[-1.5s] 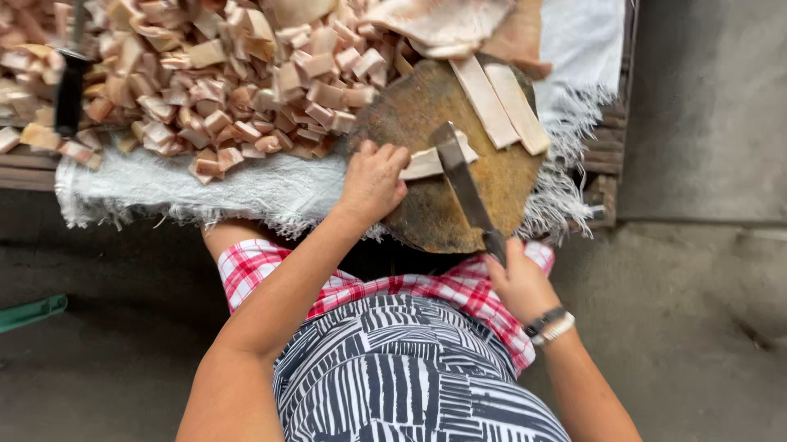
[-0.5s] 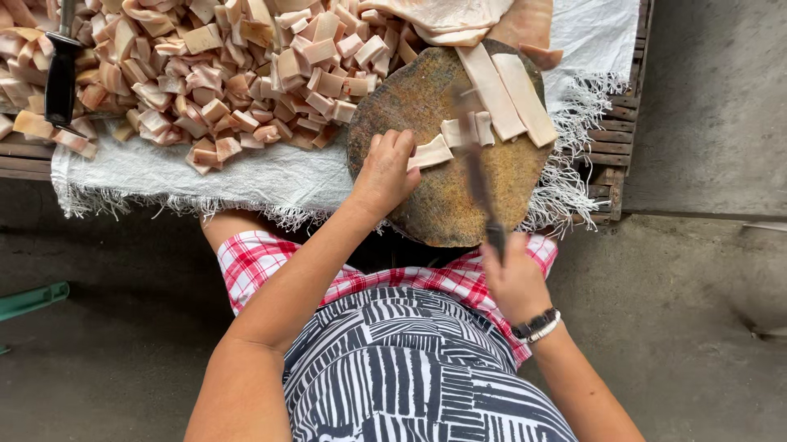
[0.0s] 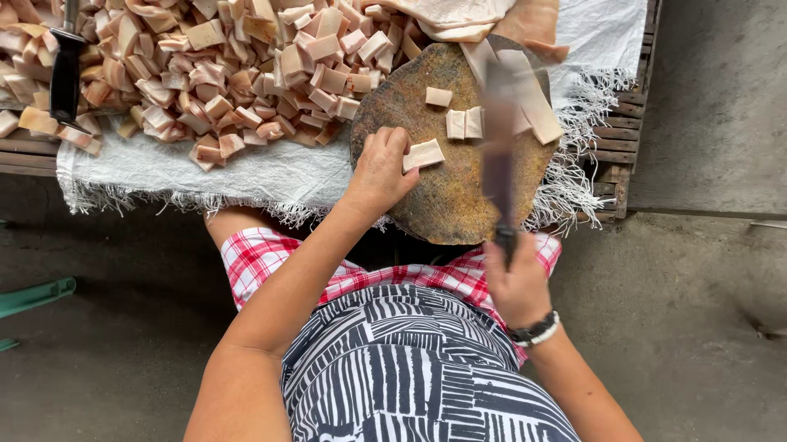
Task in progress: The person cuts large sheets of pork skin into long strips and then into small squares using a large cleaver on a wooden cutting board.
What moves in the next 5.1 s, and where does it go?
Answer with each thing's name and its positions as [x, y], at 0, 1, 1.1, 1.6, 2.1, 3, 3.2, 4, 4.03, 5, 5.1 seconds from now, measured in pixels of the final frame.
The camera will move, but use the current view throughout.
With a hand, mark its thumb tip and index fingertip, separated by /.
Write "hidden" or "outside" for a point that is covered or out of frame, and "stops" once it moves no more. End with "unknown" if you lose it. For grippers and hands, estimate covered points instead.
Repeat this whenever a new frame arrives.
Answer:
steel cleaver with black handle: [499, 166] [491, 191] [515, 185] [543, 193] [523, 195] [512, 183] [499, 156] [514, 168] [485, 180] [528, 145] [481, 181]
long pork skin strip: [482, 71] [482, 71] [482, 71] [482, 71] [482, 71] [453, 144] [431, 156] [425, 160] stops
left hand: [413, 172]/[405, 150] [399, 144]/[403, 128] [416, 158]/[416, 137] [463, 114]/[472, 103] outside [423, 157]/[415, 154] [404, 165]/[396, 165] [404, 173]/[400, 175] [403, 173]/[400, 175] [415, 167]/[404, 161] [413, 171]/[403, 162]
right hand: [484, 246]/[502, 244] [503, 261]/[513, 259] [516, 258]/[523, 254] [528, 261]/[535, 267] [515, 260]/[523, 261] [508, 249]/[518, 245] [505, 233]/[520, 225] [496, 244]/[514, 244] [492, 246]/[511, 245] [507, 243]/[523, 237] [484, 244]/[502, 239]

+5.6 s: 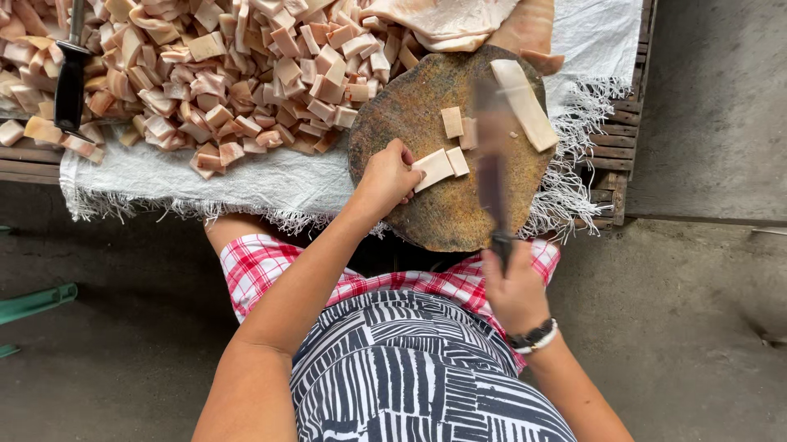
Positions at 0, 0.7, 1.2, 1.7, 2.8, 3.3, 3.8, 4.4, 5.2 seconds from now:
steel cleaver with black handle: [493, 178] [502, 161] [502, 183] [450, 196] [533, 210] [533, 204] [535, 206] [505, 176] [512, 166]
long pork skin strip: [427, 171] [431, 162] [434, 156] [428, 170] hidden hidden hidden hidden hidden
pork skin strip with tapered end: [524, 104] [524, 104] [524, 104] [524, 104] [524, 104] [533, 99] [493, 135] [430, 162] [423, 171]
left hand: [419, 175]/[409, 165] [431, 177]/[417, 148] [431, 175]/[421, 143] [403, 167]/[393, 143] [381, 55]/[384, 52] [505, 76]/[526, 66] [473, 143]/[470, 144] [401, 175]/[401, 165] [408, 173]/[406, 166]
right hand: [485, 252]/[500, 250] [503, 250]/[518, 249] [506, 252]/[521, 250] [464, 258]/[484, 254] [519, 276]/[529, 266] [515, 274]/[528, 257] [521, 273]/[527, 263] [504, 254]/[517, 246] [511, 255]/[522, 252]

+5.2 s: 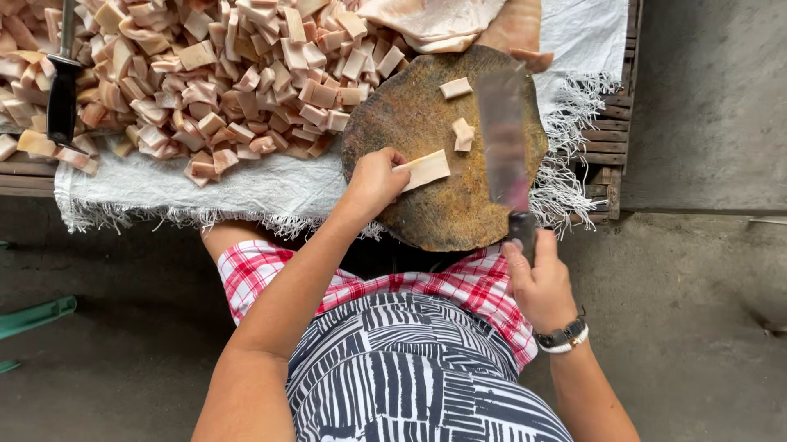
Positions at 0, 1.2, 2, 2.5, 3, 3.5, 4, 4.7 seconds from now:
steel cleaver with black handle: [508, 163] [472, 208] [553, 155] [533, 149] [465, 181] [505, 173] [507, 175] [535, 183]
left hand: [404, 173]/[403, 166] [404, 176]/[397, 169] [421, 173]/[415, 170] [421, 168]/[413, 160] [418, 172]/[416, 147] [389, 164]/[384, 147] [417, 161]/[418, 148] [435, 95]/[436, 89]
right hand: [509, 252]/[520, 249] [499, 273]/[512, 264] [509, 253]/[523, 248] [509, 250]/[523, 242] [484, 249]/[501, 247] [489, 260]/[504, 249] [511, 259]/[519, 256] [521, 249]/[531, 250]

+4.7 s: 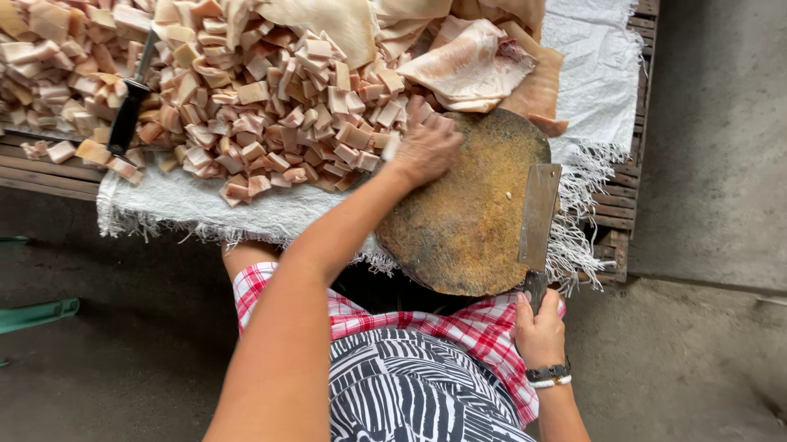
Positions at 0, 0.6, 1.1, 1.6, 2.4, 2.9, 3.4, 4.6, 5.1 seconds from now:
steel cleaver with black handle: [537, 233] [532, 234] [530, 233] [559, 214] [513, 246] [511, 243] [498, 250] [493, 252] [540, 222]
wide pale sheet of pork skin: [326, 22] [326, 22] outside [351, 85] [427, 222] [408, 236] [402, 237] [369, 209] [409, 231]
left hand: [449, 145]/[450, 140] [341, 55]/[340, 34] [346, 4]/outside unknown
right hand: [521, 296]/[531, 298] [515, 296]/[530, 297] [515, 294]/[533, 292] [536, 276]/[545, 282] [507, 311]/[520, 306] [508, 308]/[519, 306] [509, 310]/[525, 307] [503, 316]/[515, 313] [528, 299]/[537, 300]

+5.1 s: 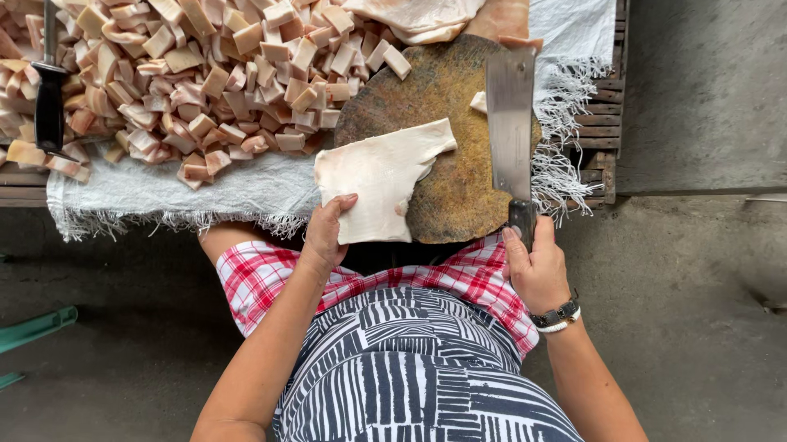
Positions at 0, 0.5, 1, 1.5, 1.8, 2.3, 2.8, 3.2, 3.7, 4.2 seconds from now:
steel cleaver with black handle: [513, 147] [450, 185] [504, 160] [490, 177] [553, 125] [467, 168] [505, 125] [463, 174] [470, 166] [490, 167]
wide pale sheet of pork skin: [375, 179] [374, 188] [350, 117] [343, 131] [343, 131] [343, 131] [343, 131] [343, 131] [344, 138] [382, 139]
left hand: [353, 196]/[364, 192] [356, 203]/[366, 201] [335, 144]/[332, 134] [411, 170]/[410, 120] [408, 160]/[402, 113] [443, 154]/[423, 124] [424, 143]/[428, 126] [430, 156]/[427, 141] [340, 127]/[306, 101] [382, 129]/[379, 120]
right hand: [508, 232]/[519, 231] [469, 246]/[486, 237] [501, 242]/[509, 239] [490, 249]/[500, 247] [506, 232]/[521, 229] [475, 239]/[489, 236] [500, 225]/[513, 218] [483, 244]/[497, 237] [482, 249]/[491, 245] [495, 234]/[503, 231]

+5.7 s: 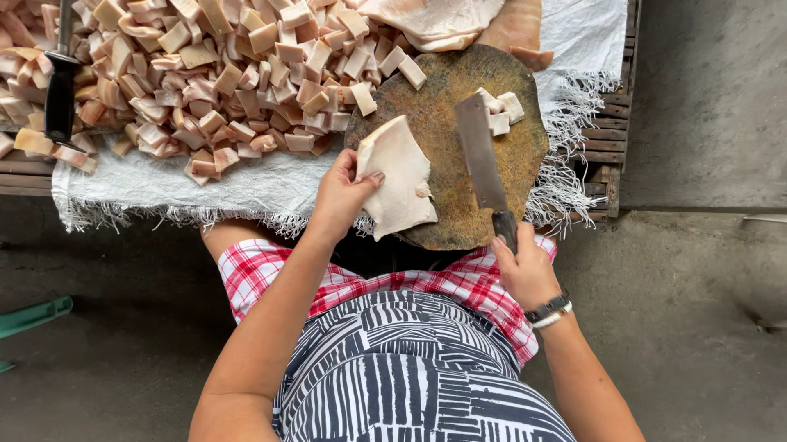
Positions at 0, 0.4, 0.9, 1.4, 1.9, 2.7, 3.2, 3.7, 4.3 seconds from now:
steel cleaver with black handle: [487, 172] [589, 105] [449, 167] [453, 171] [456, 142] [459, 188] [470, 191] [481, 233] [478, 210]
wide pale sheet of pork skin: [396, 177] [450, 168] [415, 174] [425, 190] [430, 187] [453, 213] [439, 205] [451, 209] [456, 206]
left hand: [384, 176]/[376, 164] [423, 166]/[416, 147] [378, 163]/[356, 137] [416, 157]/[410, 141] [410, 161]/[410, 146] [449, 213]/[455, 203] [418, 194]/[427, 170] [443, 208]/[447, 196] [435, 205]/[442, 194]
right hand: [494, 239]/[507, 236] [545, 215]/[565, 212] [464, 232]/[483, 226] [466, 236]/[486, 229] [472, 218]/[488, 219] [483, 258]/[501, 250] [499, 262]/[511, 256] [505, 293]/[525, 286] [510, 281]/[524, 274]

